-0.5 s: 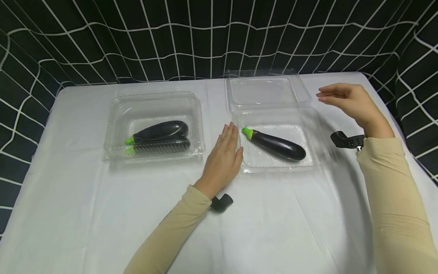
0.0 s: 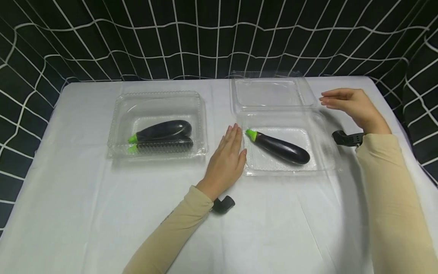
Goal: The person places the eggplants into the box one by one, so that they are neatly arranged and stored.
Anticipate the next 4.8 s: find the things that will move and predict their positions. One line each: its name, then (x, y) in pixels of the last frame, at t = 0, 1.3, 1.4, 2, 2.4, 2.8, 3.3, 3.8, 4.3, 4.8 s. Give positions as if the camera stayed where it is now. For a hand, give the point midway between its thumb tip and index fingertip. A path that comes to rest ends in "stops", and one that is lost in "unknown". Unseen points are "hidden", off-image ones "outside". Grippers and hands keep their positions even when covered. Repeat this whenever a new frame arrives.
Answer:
clear plastic clamshell box: (279, 126) (279, 126) (279, 126) (280, 123) (282, 118) (285, 117) (287, 119) (289, 126) (291, 133) (294, 137)
right hand: (321, 103) (314, 105) (314, 104) (317, 100) (322, 99) (325, 99) (327, 102) (330, 108) (333, 112) (336, 117)

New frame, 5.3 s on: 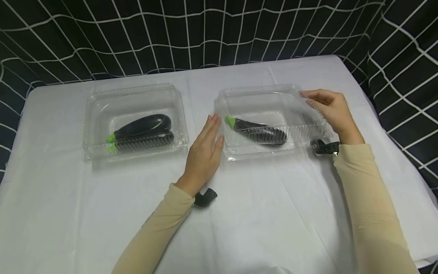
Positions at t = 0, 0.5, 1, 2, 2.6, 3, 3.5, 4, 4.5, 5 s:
clear plastic clamshell box: (267, 122) (261, 121) (261, 121) (260, 121) (259, 119) (258, 119) (256, 118) (257, 116) (250, 110) (240, 105)
left hand: (230, 128) (227, 133) (226, 134) (232, 152) (233, 153) (232, 152) (230, 152) (228, 146) (227, 147) (225, 151)
right hand: (304, 102) (299, 105) (306, 114) (311, 134) (307, 135) (306, 136) (304, 137) (304, 135) (296, 128) (288, 120)

